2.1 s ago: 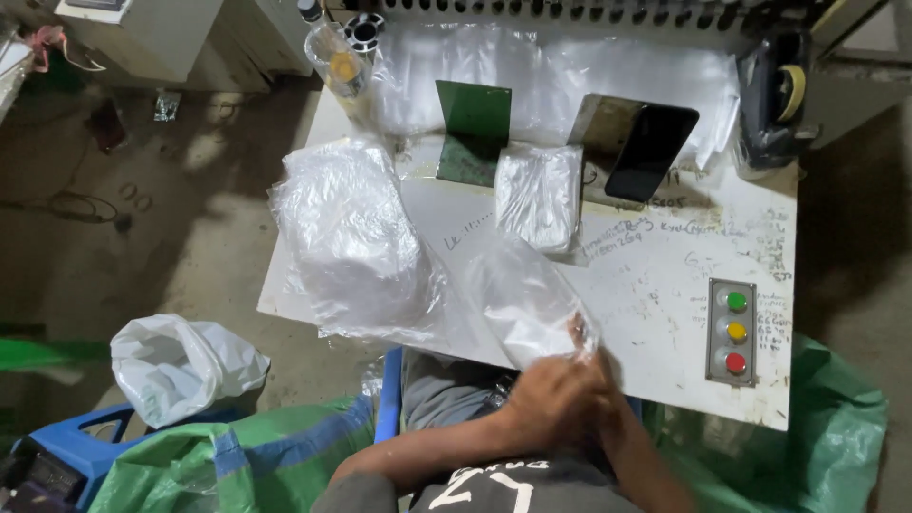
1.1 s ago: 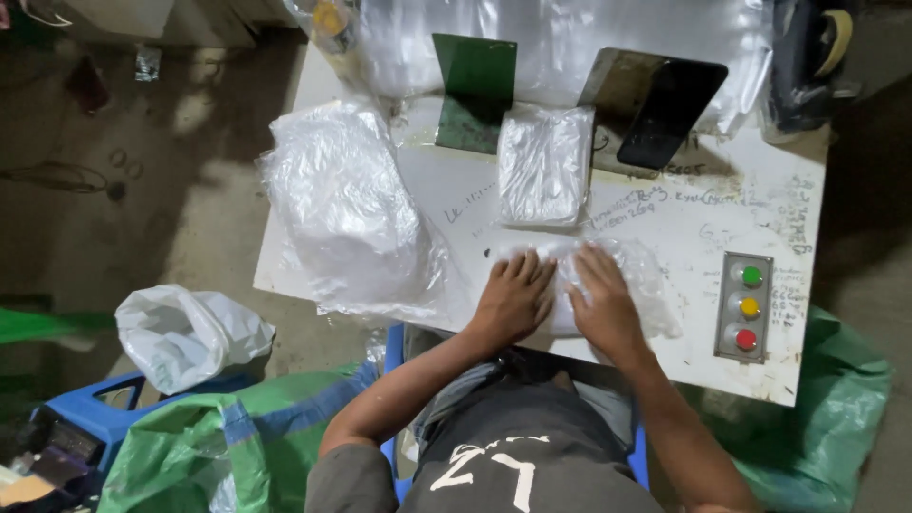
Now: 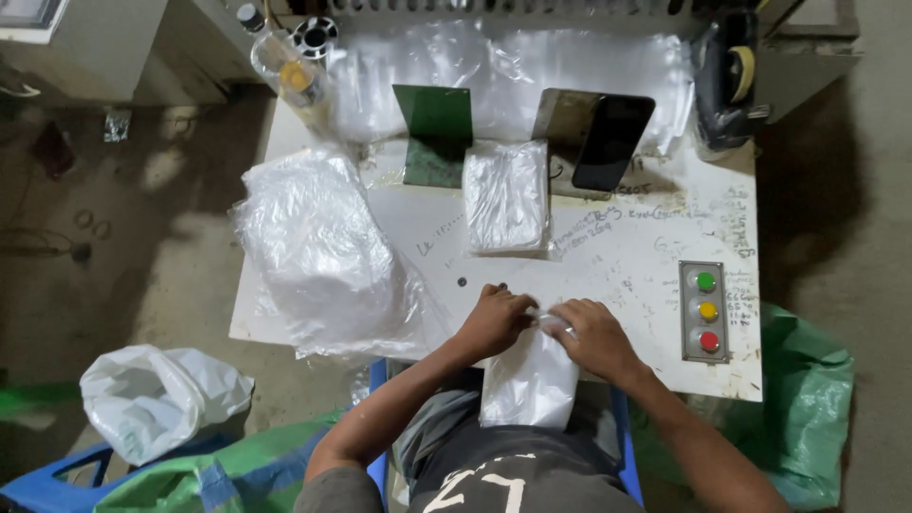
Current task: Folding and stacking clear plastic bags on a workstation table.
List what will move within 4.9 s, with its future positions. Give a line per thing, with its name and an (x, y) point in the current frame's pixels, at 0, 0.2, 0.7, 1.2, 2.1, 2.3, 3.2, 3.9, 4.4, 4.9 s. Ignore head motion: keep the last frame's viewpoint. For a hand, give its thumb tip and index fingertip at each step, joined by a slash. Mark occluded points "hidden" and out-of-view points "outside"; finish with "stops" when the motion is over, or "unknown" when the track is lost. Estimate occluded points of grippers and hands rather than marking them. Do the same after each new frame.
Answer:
folded pack of clear plastic bags: (530, 373) (533, 375) (490, 314) (443, 275) (524, 320) (511, 324) (500, 208) stops
bundle of clear plastic bags: (406, 64) (406, 64) (406, 64) (406, 64) (406, 64) (406, 64) (401, 59) (306, 23) (467, 291) (482, 394)
bundle of clear plastic bags: (598, 64) (598, 64) (598, 64) (598, 64) (598, 64) (598, 64) (603, 85) (699, 117) (667, 247) (667, 247)
left hand: (534, 320)/(535, 312) (536, 322)/(528, 313) (479, 331)/(477, 319) (440, 295)/(435, 289) (531, 316)/(531, 314) (492, 270)/(495, 273) (328, 84)/(362, 105) (338, 60)/(300, 103) (452, 275)/(448, 260) (517, 324)/(503, 316)
right hand: (544, 329)/(551, 308) (544, 322)/(556, 327) (790, 98)/(777, 102) (752, 127)/(753, 143) (543, 306)/(549, 307) (518, 321)/(525, 299) (655, 86)/(688, 107) (705, 175)/(728, 155) (598, 316)/(553, 271) (549, 320)/(541, 326)

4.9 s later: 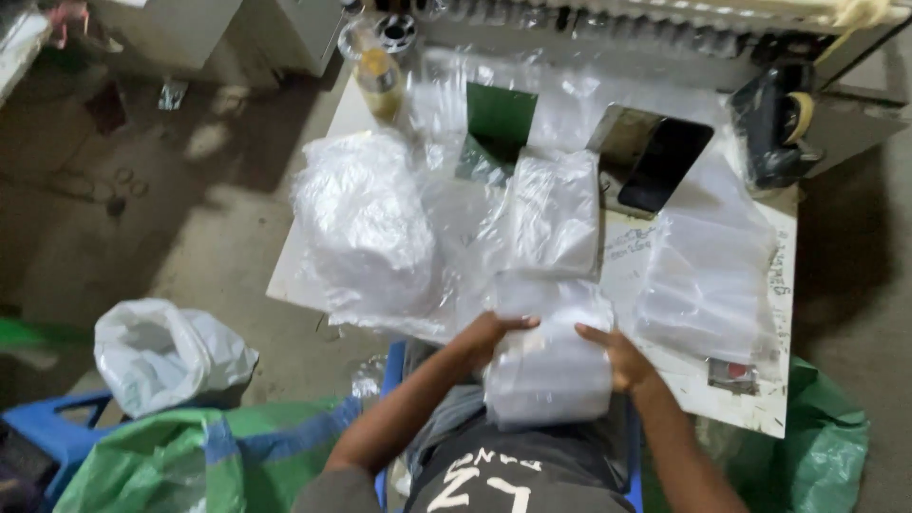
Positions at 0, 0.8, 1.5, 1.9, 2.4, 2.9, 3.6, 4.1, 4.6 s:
bundle of clear plastic bags: (549, 356) (555, 322) (550, 341) (553, 340) (557, 357) (687, 368) (596, 378) (693, 370) (685, 369)
single clear plastic bag: hidden hidden hidden hidden (348, 231) (576, 325) (573, 377) (681, 385) (707, 381)
left hand: (556, 320)/(538, 314) (524, 328)/(520, 336) (542, 340)/(539, 320) (535, 333)/(523, 299) (383, 268)/(381, 276) (527, 297)/(563, 310) (549, 330)/(543, 321) (546, 322)/(550, 293) (579, 321)/(587, 325)
right hand: (582, 325)/(571, 331) (595, 376)/(617, 337) (572, 355)/(566, 339) (573, 359)/(577, 338) (587, 351)/(595, 328) (687, 392)/(698, 359) (609, 383)/(624, 363) (658, 397)/(651, 348) (652, 391)/(639, 355)

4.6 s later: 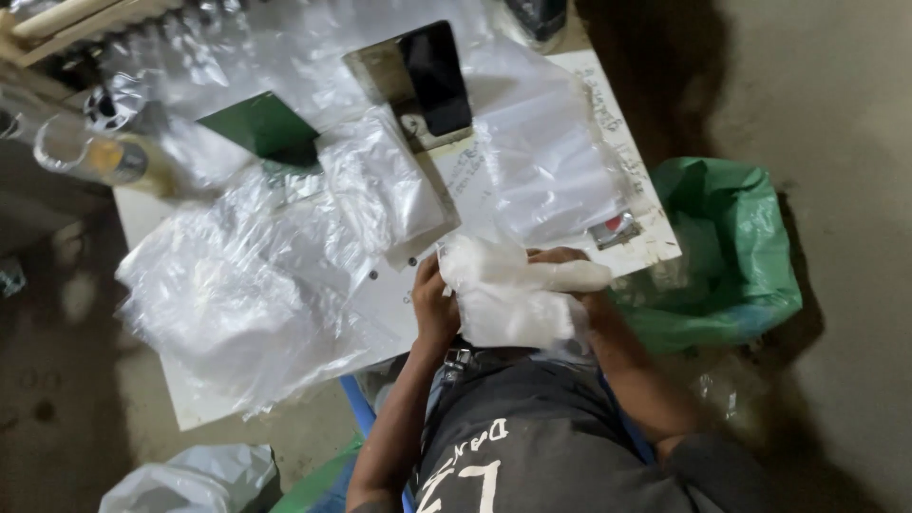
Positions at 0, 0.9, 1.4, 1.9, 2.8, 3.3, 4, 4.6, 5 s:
bundle of clear plastic bags: (513, 288) (464, 236) (423, 302) (429, 279) (409, 290) (409, 290) (409, 290) (409, 290) (422, 291)
bundle of clear plastic bags: (549, 150) (549, 150) (549, 150) (549, 150) (564, 142) (518, 347) (508, 401) (481, 287) (457, 279)
single clear plastic bag: (513, 302) (480, 261) (429, 297) (430, 277) (416, 289) (416, 289) (416, 289) (416, 289) hidden
left hand: (456, 269)/(463, 268) (552, 351)/(557, 341) (457, 292)/(437, 259) (415, 279)/(412, 252) (269, 246)/(261, 233) (488, 341)/(478, 314) (430, 372)/(426, 359) (452, 364)/(419, 290) (429, 297)/(383, 273)
right hand: (530, 302)/(508, 274) (519, 283)/(526, 224) (518, 237)/(511, 211) (495, 278)/(489, 233) (577, 125)/(582, 93) (566, 318)/(553, 304) (507, 395)/(477, 395) (511, 301)/(503, 281) (475, 271)/(478, 230)

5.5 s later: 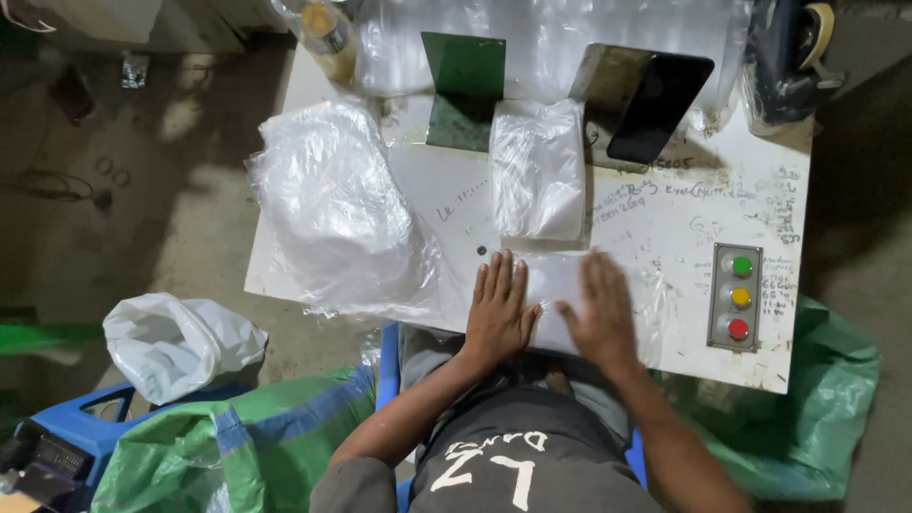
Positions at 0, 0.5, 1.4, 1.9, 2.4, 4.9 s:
bundle of clear plastic bags: (568, 315) (567, 317) (535, 360) (699, 363) (603, 355) (666, 318)
bundle of clear plastic bags: (559, 299) (571, 302) (551, 334) (713, 351) (617, 343) (674, 307)
single clear plastic bag: hidden hidden (382, 254) (579, 311) (558, 309) (667, 295)
left hand: (542, 306)/(525, 264) (542, 303)/(509, 259) (395, 265)/(395, 261) (527, 280)/(559, 298) (507, 273)/(507, 274) (641, 322)/(641, 325)
right hand: (552, 307)/(583, 261) (599, 301)/(604, 283) (592, 377)/(565, 321) (745, 398)/(744, 364) (632, 378)/(625, 339) (671, 339)/(685, 321)

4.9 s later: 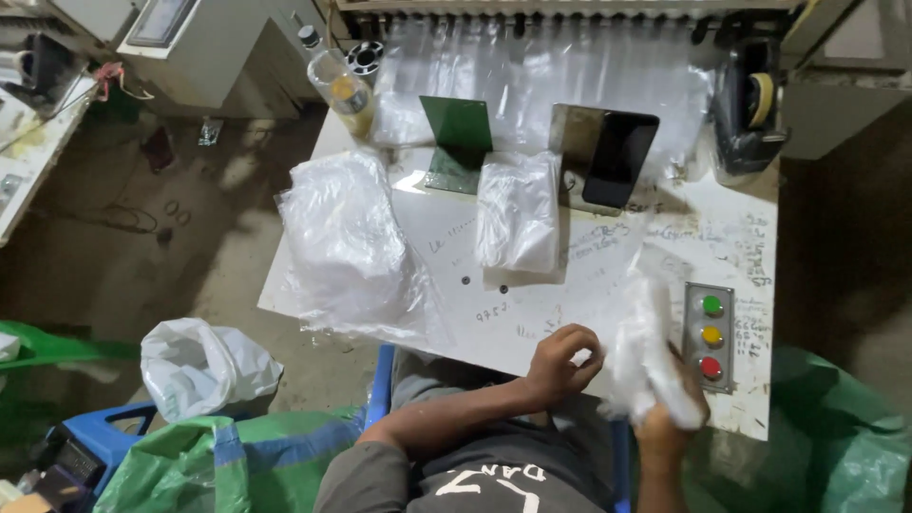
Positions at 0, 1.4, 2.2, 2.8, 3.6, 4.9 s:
bundle of clear plastic bags: (634, 356) (569, 336) (550, 393) (515, 310) (517, 179) (517, 179)
bundle of clear plastic bags: (648, 349) (569, 336) (550, 393) (515, 310) (517, 179) (517, 179)
bundle of clear plastic bags: (442, 71) (442, 71) (442, 71) (442, 71) (442, 71) (331, 75)
bundle of clear plastic bags: (620, 83) (620, 83) (620, 83) (620, 83) (620, 83) (698, 197)
single clear plastic bag: (638, 335) (590, 329) (550, 389) (515, 310) (517, 179) (517, 179)
left hand: (599, 353)/(597, 354) (543, 339)/(545, 306) (558, 338)/(548, 313) (497, 316)/(491, 307) (360, 119)/(384, 127) (366, 112)/(314, 110)
right hand: (640, 378)/(655, 361) (546, 337)/(576, 292) (580, 339)/(588, 322) (668, 242)/(666, 240) (690, 140)/(706, 163) (704, 253)/(688, 225)

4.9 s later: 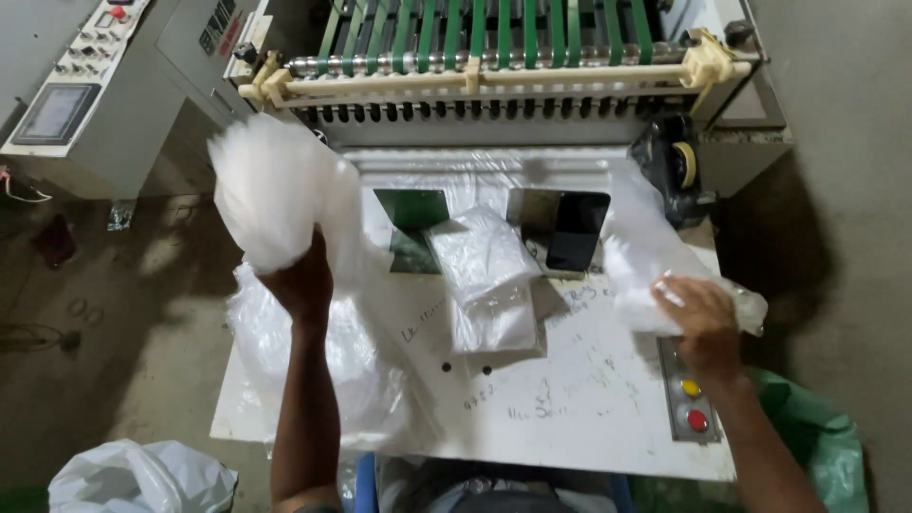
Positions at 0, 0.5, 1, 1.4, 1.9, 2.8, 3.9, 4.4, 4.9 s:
bundle of clear plastic bags: (282, 192) (522, 458) (545, 457) (533, 431) (525, 442) (525, 426) (552, 443) (588, 428) (569, 423)
bundle of clear plastic bags: (658, 264) (648, 323) stops
single clear plastic bag: hidden hidden hidden hidden (302, 358) (296, 365) (512, 418) (491, 431) (522, 445)
left hand: (324, 222)/(265, 226) (496, 378)/(494, 377) (518, 456)/(523, 439) (499, 406)/(502, 401) (503, 423)/(509, 408) (301, 380)/(302, 386) (472, 377)/(472, 385) (431, 402)/(433, 404) (495, 426)/(488, 437)
right hand: (671, 312)/(653, 288) (574, 386)/(545, 387) (568, 482)/(560, 456) (551, 485)/(578, 421) (546, 444)/(543, 416) (544, 417)/(552, 384) (580, 477)/(561, 438) (603, 435)/(605, 404) (579, 463)/(572, 441)

